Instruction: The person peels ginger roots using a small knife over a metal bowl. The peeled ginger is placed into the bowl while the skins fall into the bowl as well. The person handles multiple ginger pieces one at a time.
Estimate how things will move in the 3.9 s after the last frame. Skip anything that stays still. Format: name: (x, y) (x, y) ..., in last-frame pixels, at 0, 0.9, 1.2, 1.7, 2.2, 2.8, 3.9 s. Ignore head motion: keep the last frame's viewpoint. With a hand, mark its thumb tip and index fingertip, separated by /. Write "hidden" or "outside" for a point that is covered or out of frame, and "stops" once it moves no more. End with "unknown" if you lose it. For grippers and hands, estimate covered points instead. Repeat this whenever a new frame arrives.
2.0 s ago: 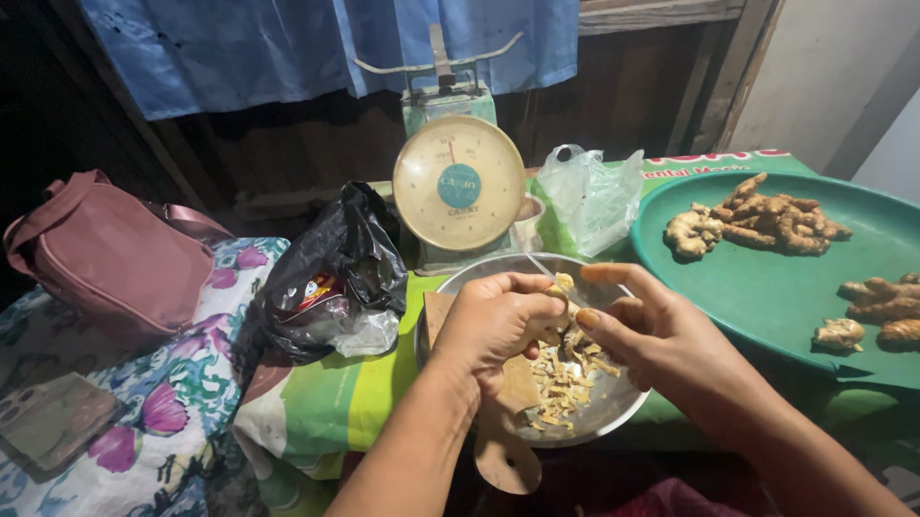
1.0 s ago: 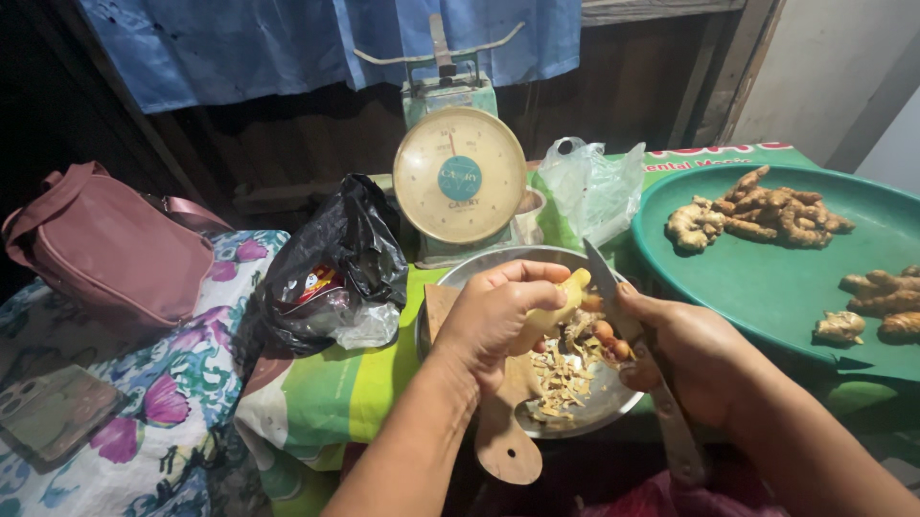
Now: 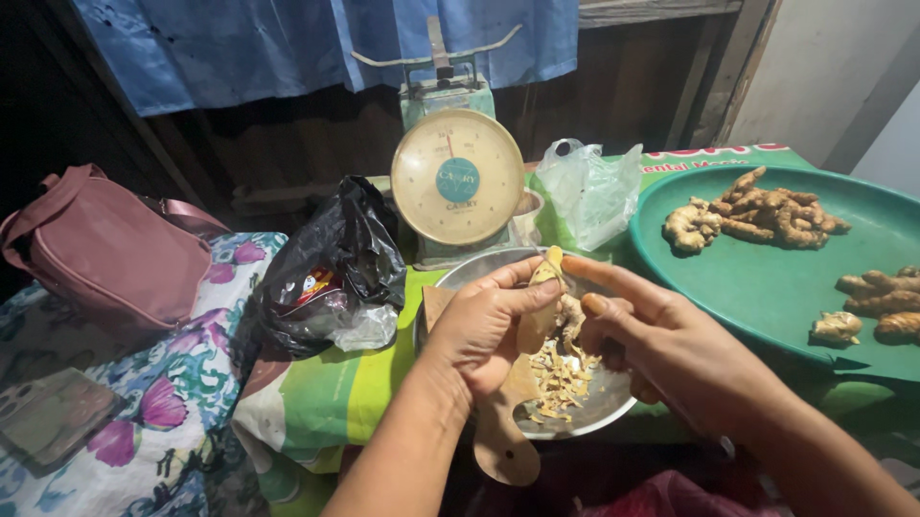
small metal knife: (615, 340) (568, 292) (620, 339) (638, 338) (621, 345) (566, 300) (561, 296)
left hand: (549, 284)/(557, 260) (550, 285)/(562, 258) (553, 284)/(561, 268) (527, 292)/(554, 285) (532, 278)/(549, 269) (527, 280)/(532, 255) (535, 280)/(543, 257)
right hand: (598, 306)/(573, 269) (585, 307)/(553, 279) (618, 291)/(589, 287) (605, 297)/(593, 315) (600, 296)/(577, 283) (583, 322)/(564, 287) (572, 318)/(550, 271)

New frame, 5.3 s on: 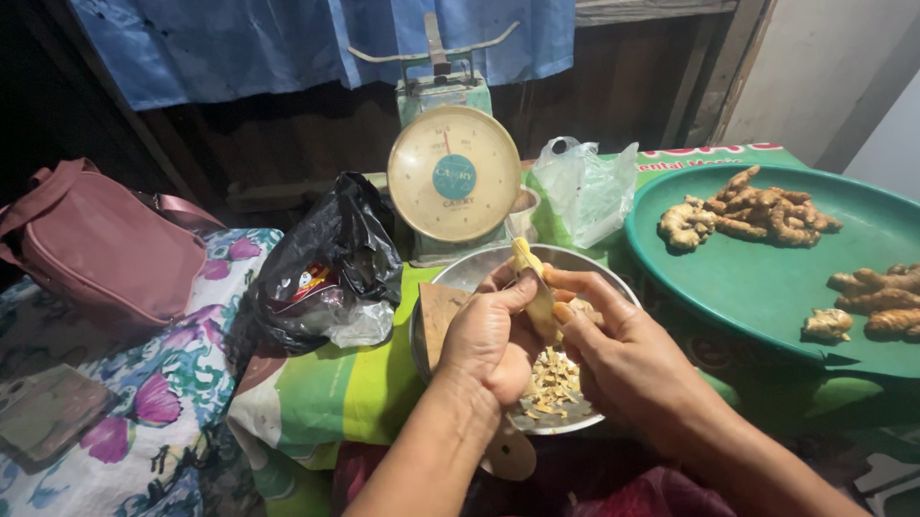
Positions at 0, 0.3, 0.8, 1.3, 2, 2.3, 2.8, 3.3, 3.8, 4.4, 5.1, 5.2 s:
small metal knife: (555, 304) (564, 296) (617, 329) (550, 303) (546, 295) (591, 330) (568, 296) (557, 298) (629, 319) (618, 336) (791, 271) (778, 278)
peeled yellow ginger piece: (536, 292) (537, 299) (544, 297) (519, 288) (515, 289) (522, 287) (531, 282) (524, 288) (524, 296) (544, 323) (731, 270) (735, 278)
left hand: (532, 272)/(535, 261) (525, 276)/(538, 266) (518, 275)/(526, 277) (521, 286)/(516, 269) (527, 282)/(522, 273) (532, 284)/(521, 263) (535, 287)/(516, 259) (534, 291)/(520, 265) (503, 309)/(498, 270) (547, 329)/(542, 300) (670, 320)/(665, 285) (702, 315)/(701, 270)
right hand: (558, 313)/(542, 290) (576, 306)/(548, 286) (601, 286)/(591, 303) (552, 321)/(548, 287) (551, 318)/(551, 304) (593, 293)/(563, 302) (575, 301)/(575, 301) (562, 307)/(548, 301) (591, 320)/(597, 334) (579, 332)/(577, 343) (749, 287)/(750, 278) (747, 296)/(764, 289)

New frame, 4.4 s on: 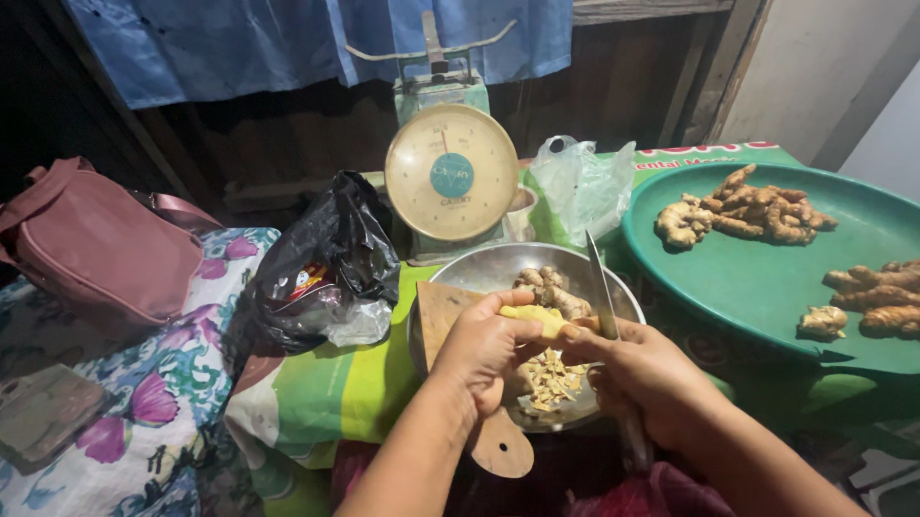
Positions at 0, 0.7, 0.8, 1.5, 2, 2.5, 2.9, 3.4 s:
small metal knife: (609, 333) (780, 268) (768, 275) (788, 280) (799, 282) (827, 284) (831, 285) (824, 275)
peeled yellow ginger piece: (536, 320) (720, 268) (725, 276) (731, 299) stops
small knobby ginger chunk: (822, 322) hidden hidden hidden hidden hidden hidden (827, 281)
left hand: (540, 326)/(535, 297) (661, 317)/(657, 282) (693, 312)/(692, 268) (705, 331)/(703, 308) (702, 329)/(706, 301) (701, 333)/(708, 301) stops
right hand: (571, 330)/(570, 341) (739, 284)/(740, 276) (737, 293)/(754, 286) (742, 302)/(744, 309) (784, 311)/(790, 310) (830, 306)/(841, 275) (843, 311)/(837, 282) (817, 300)/(822, 286)

